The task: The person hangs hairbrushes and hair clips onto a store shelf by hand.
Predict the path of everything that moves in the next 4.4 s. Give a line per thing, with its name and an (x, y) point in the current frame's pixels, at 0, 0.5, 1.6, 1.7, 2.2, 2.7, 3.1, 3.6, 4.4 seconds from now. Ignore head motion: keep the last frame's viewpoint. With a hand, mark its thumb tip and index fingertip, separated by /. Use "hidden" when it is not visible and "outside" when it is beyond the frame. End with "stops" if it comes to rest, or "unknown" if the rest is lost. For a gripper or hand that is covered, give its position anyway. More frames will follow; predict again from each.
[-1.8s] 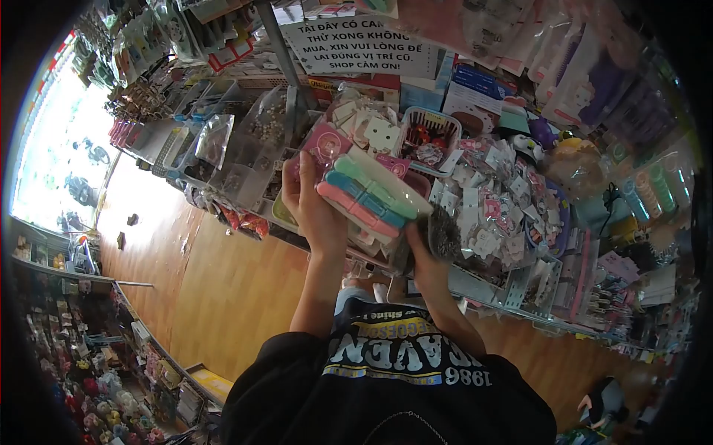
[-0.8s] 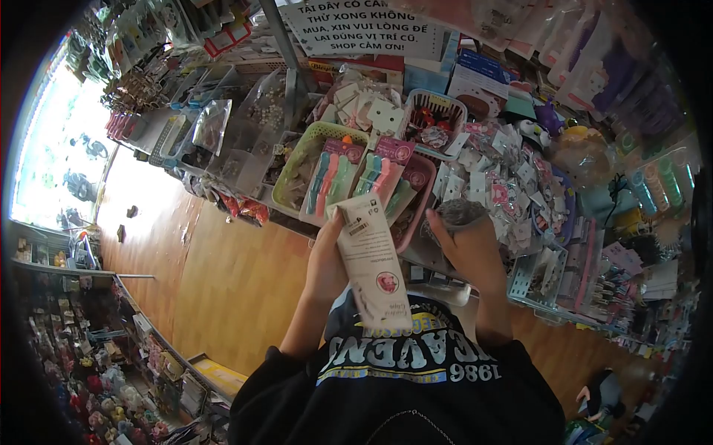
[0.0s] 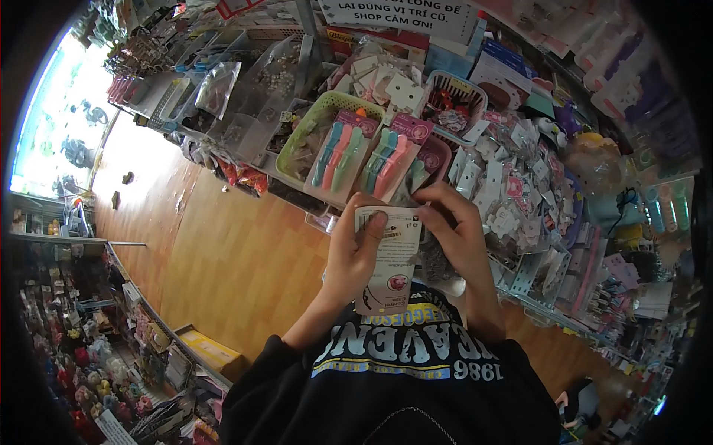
pack of pastel hair clips: (389, 259) (386, 251) (372, 279) (371, 280) (373, 273) (371, 263) (370, 258) (370, 257) (369, 239)
grey fuzzy cloth: (436, 261) (443, 271) (431, 266) (432, 267) (428, 263) (422, 202) (422, 196) (433, 224) (417, 226)
left hand: (383, 215)/(385, 212) (405, 255)/(387, 232) (388, 246)/(384, 231) (386, 246)/(381, 230) (387, 238)/(384, 225) (389, 227)/(386, 213) (390, 224)/(382, 210) (390, 222)/(381, 212) (365, 190)/(366, 175)
right hand: (424, 206)/(420, 199) (408, 239)/(404, 236) (406, 257)/(402, 227) (404, 256)/(401, 228) (403, 231)/(403, 228) (409, 227)/(412, 207) (411, 222)/(414, 210) (410, 229)/(411, 211) (405, 248)/(393, 236)

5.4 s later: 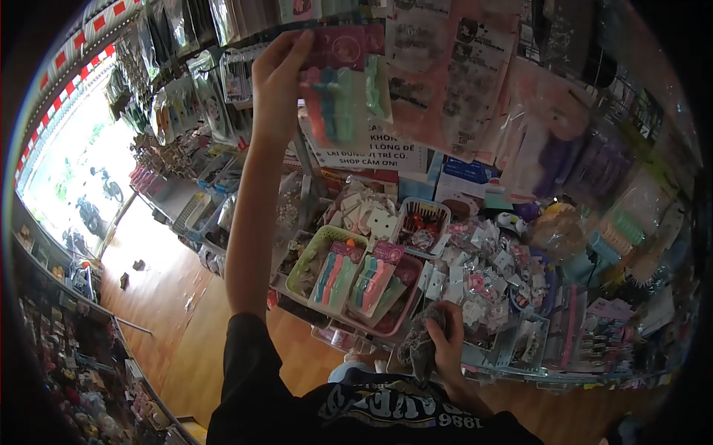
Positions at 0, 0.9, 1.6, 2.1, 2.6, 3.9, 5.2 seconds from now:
pack of pastel hair clips: (333, 91) (316, 97) (362, 82) (359, 93) stops
pack of pastel hair clips: (335, 277) (335, 277) (335, 277) (341, 268) (342, 264) (338, 288) (317, 299)
grey fuzzy cloth: (421, 345) (427, 349) (423, 341) (429, 323) (333, 278) (374, 286) (352, 333)
left hand: (305, 38)/(319, 41) (296, 35)/(307, 32) (342, 44)/(333, 33) (353, 283)/(328, 251) (354, 303)/(324, 265) (339, 319)/(296, 272) (313, 327)/(310, 290)
right hand: (429, 322)/(437, 306) (437, 326)/(442, 316) (444, 328)/(444, 311) (453, 317)/(446, 299) (369, 294)/(363, 273) (362, 290)/(357, 274) (366, 324)/(354, 310)

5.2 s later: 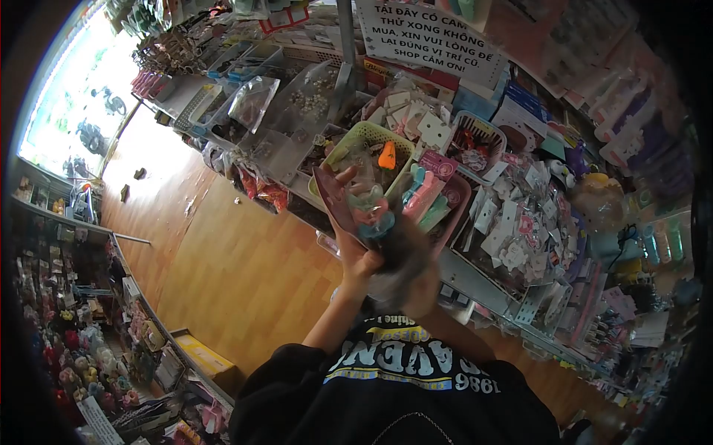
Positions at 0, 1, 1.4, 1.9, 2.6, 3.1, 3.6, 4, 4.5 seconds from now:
pack of pastel hair clips: (362, 211) (398, 211) (404, 252) (402, 239) (388, 265) (411, 248) (404, 234) (383, 237) (381, 240)
grey fuzzy cloth: (399, 261) (393, 264) (491, 252) (437, 272) (452, 264) (443, 229) (442, 293) (426, 306) (421, 314)
left hand: (355, 250)/(347, 197) (394, 258)/(401, 233) (375, 268)/(409, 251) (382, 254)/(408, 246) (346, 243)/(394, 244) (410, 261)/(409, 230) (387, 253)/(380, 188) (358, 213)/(349, 204) (363, 214)/(350, 196)
right hand: (419, 252)/(406, 231) (396, 262)/(405, 241) (474, 246)/(454, 249) (422, 245)/(431, 220) (441, 238)/(435, 209) (449, 198)/(453, 182) (433, 242)/(426, 233) (419, 268)/(416, 258) (415, 274)/(413, 263)

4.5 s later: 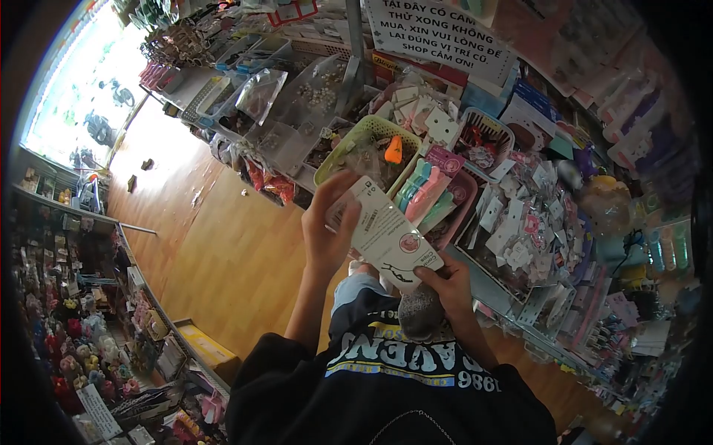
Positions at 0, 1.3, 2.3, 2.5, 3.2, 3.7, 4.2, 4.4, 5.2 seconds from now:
pack of pastel hair clips: (384, 234) outside outside outside outside outside (469, 3) stops
grey fuzzy cloth: (422, 310) (462, 319) (467, 320) (470, 322) (472, 324) (470, 321) (466, 282) (498, 258) (462, 231)
right hand: (417, 270)/(417, 259) (496, 270)/(477, 272) (494, 283)/(489, 275) (496, 290)/(492, 280) (503, 291)/(496, 282) (500, 286)/(494, 279) (503, 297)/(516, 268) (533, 281)/(539, 250) (436, 226)/(453, 199)

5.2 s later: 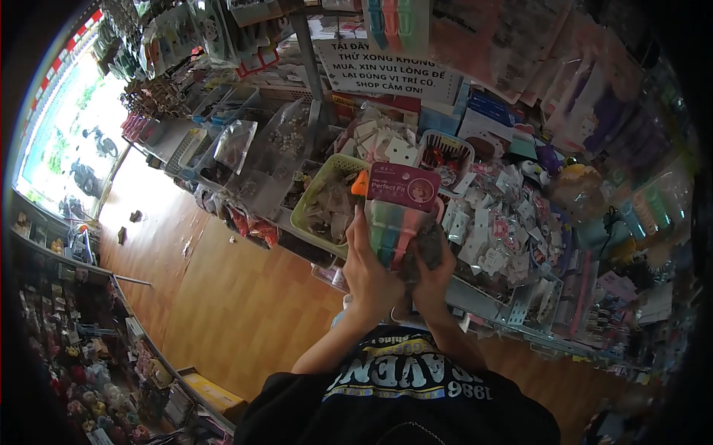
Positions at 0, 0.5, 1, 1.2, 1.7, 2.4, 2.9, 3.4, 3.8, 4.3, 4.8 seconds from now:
pack of pastel hair clips: (398, 217) (407, 257) (374, 249) (348, 229) (311, 218) (311, 234) (314, 241) (353, 246) (356, 252) (359, 258) (362, 265)
grey fuzzy cloth: (424, 247) (433, 212) (423, 213) (415, 214) (366, 226) (405, 244) (335, 249) (393, 246) (358, 259) (431, 234) (406, 292)
left hand: (395, 246)/(351, 208) (408, 297)/(393, 242) (359, 272)/(321, 224) (316, 278)/(295, 219) (272, 215)/(304, 179) (288, 236)/(299, 183) (308, 269)/(307, 213) (364, 275)/(359, 227) (378, 276)/(362, 221) (369, 253)/(373, 229) (356, 228)/(348, 206)
right hand: (400, 247)/(413, 219) (438, 213)/(444, 194) (414, 220)/(424, 203) (405, 209)/(405, 196) (365, 246)/(385, 204) (391, 266)/(394, 232) (341, 295)/(333, 242) (388, 247)/(394, 207) (348, 264)/(337, 221) (425, 231)/(429, 205) (382, 274)/(380, 254)

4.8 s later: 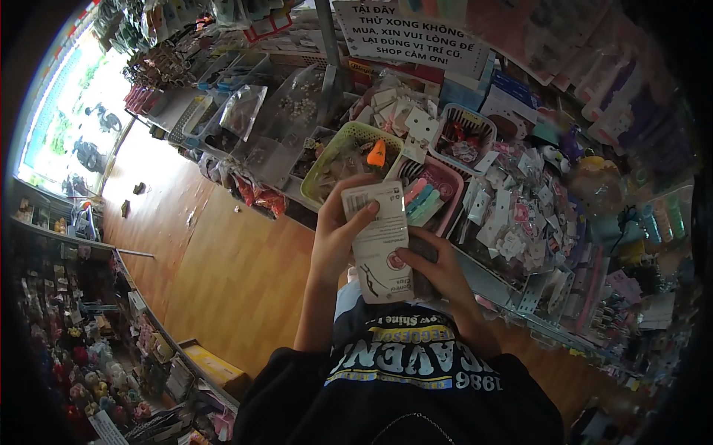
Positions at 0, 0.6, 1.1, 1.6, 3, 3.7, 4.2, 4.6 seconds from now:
pack of pastel hair clips: (379, 241) (360, 224) (371, 209) (404, 221) outside stops
pack of pastel hair clips: (421, 201) (421, 201) (421, 201) (421, 201) (421, 201) (432, 195) (370, 191) (380, 191)
grey fuzzy cloth: (424, 273) (410, 296) (411, 286) (448, 253) (486, 244) (487, 192) (411, 214) (409, 211)
left hand: (376, 201)/(367, 177) (335, 181)/(338, 177) (377, 210)/(350, 183) (377, 198)/(387, 179) (385, 24)/(381, 24) (435, 202)/(409, 171) (368, 187)/(352, 160) (357, 185)/(386, 169)
right hand: (400, 253)/(398, 230) (391, 286)/(387, 267) (405, 257)/(402, 249) (421, 240)/(427, 221) (501, 221)/(510, 202) (498, 199)/(513, 174) (431, 249)/(418, 219) (421, 235)/(425, 191)

